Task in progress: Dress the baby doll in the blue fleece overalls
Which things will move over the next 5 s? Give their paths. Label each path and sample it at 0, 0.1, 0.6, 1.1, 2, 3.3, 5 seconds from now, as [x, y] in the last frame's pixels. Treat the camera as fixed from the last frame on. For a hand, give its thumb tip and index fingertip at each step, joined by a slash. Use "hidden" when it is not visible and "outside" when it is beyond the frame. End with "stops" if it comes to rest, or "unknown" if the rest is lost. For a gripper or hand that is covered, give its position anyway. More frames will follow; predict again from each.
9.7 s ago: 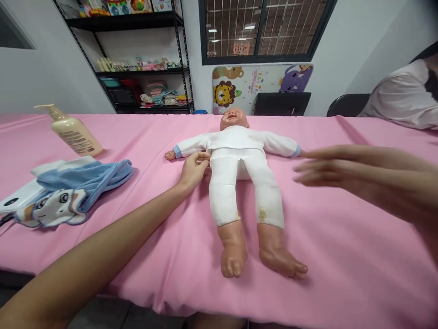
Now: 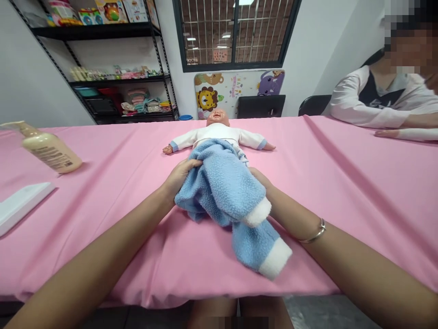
blue fleece overalls: [226, 194] [224, 191] [223, 194] [217, 207] [215, 187] [210, 183] [212, 211]
left hand: [204, 165]/[207, 159] [205, 164]/[208, 158] [210, 157]/[208, 160] unknown

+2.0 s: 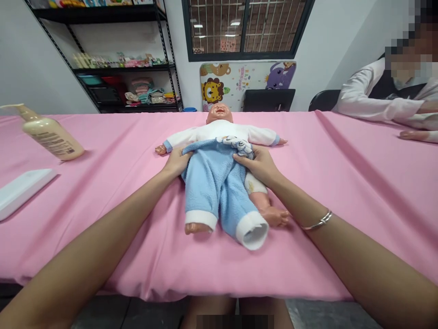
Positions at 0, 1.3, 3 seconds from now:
blue fleece overalls: [219, 181] [214, 176] [217, 205]
left hand: [197, 150]/[200, 151] [198, 147]/[197, 153] [231, 184]/[239, 183]
right hand: [232, 157]/[233, 154] [237, 144]/[233, 142] [250, 131]/[240, 140]

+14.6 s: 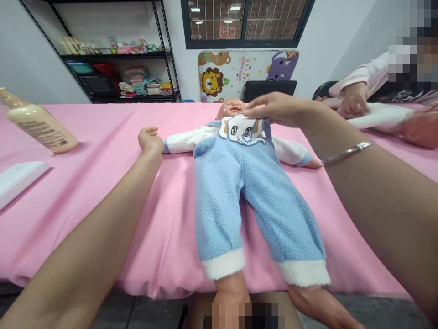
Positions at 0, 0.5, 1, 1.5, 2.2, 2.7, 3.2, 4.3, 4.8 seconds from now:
blue fleece overalls: [243, 178] [242, 180] [238, 176] [229, 170] [232, 172] [236, 166] [241, 161] [244, 177] [244, 180]
baby doll with blue-cuffed white top: [241, 169] [240, 169] [236, 165] [228, 160] [231, 163] [235, 156] [240, 149] [240, 166] [236, 167]
left hand: [157, 142]/[156, 129] [216, 134]/[208, 151] [209, 138]/[205, 142] unknown
right hand: [241, 116]/[242, 120] [258, 147]/[275, 155] [259, 138]/[258, 144] [251, 141]/[249, 146] [257, 165]/[256, 161] unknown

